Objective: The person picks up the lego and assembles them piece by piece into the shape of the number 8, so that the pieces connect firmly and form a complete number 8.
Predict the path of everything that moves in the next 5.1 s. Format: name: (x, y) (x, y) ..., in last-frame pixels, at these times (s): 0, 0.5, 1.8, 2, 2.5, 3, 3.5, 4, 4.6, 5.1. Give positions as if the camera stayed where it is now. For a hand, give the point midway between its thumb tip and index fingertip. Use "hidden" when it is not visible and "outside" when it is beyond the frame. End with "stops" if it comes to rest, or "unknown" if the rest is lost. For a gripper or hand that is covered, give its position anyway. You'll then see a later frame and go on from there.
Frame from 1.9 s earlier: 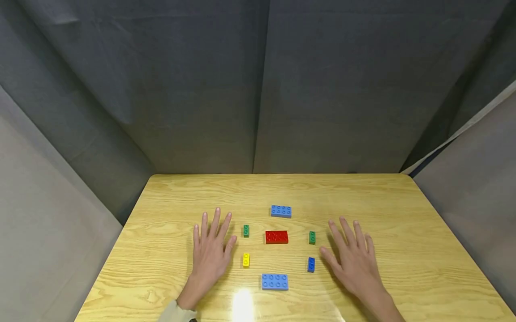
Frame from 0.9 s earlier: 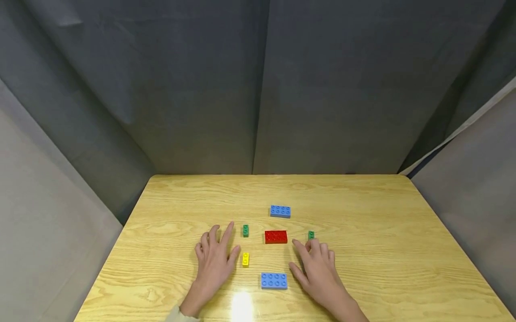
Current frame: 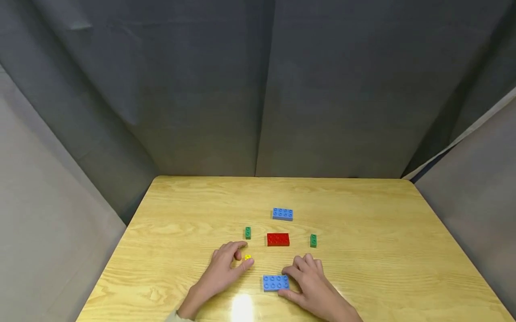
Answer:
small yellow lego brick: (248, 259) (248, 261) (253, 262) (254, 262) (259, 266) (261, 268) stops
left hand: (258, 248) (258, 260) (264, 262) (265, 262) (270, 265) (273, 268) stops

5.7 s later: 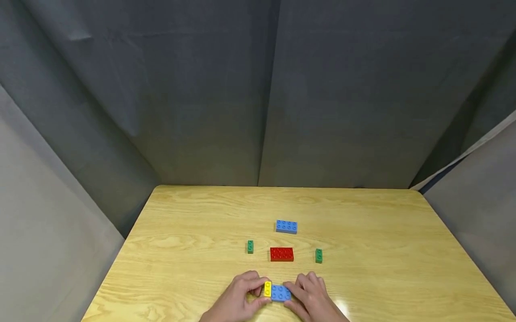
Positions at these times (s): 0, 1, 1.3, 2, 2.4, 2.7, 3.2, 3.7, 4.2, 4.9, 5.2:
right hand: (289, 289) (290, 289) (291, 290) (293, 290) (297, 289) (305, 285) (312, 280) (321, 281) (325, 283) (322, 282) (320, 281)

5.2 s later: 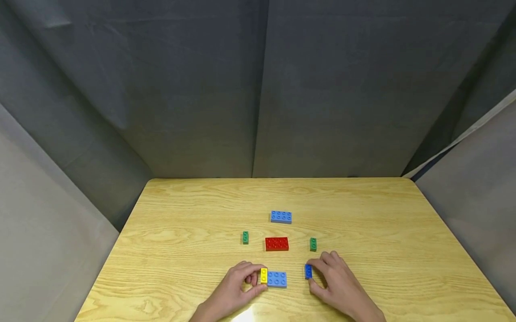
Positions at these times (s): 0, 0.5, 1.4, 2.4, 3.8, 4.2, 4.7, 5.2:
small dark blue lego brick: (308, 271) (305, 272) (299, 273) (295, 270) (287, 273) stops
right hand: (314, 269) (311, 269) (304, 271) (300, 267) (291, 270) stops

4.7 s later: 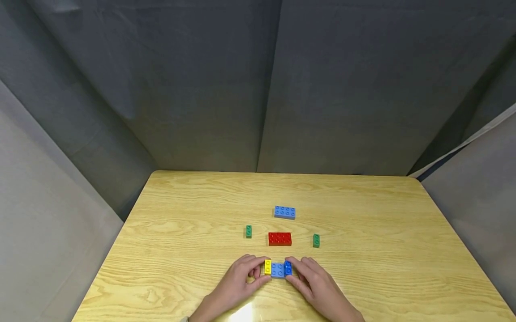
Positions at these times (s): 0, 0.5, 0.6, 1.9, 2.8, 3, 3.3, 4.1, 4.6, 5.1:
light blue 2x4 lego brick: (277, 270) (277, 270) (277, 271) (278, 271) (284, 265) stops
small yellow lego brick: (268, 267) (268, 267) (268, 267) (268, 267) (275, 262) stops
small dark blue lego brick: (288, 268) (288, 269) (288, 269) (287, 269) (294, 263) stops
left hand: (278, 267) (278, 266) (277, 266) (278, 266) (276, 256) (274, 250) (275, 240) (280, 235) stops
right hand: (291, 266) (291, 267) (291, 267) (292, 265) (296, 260) stops

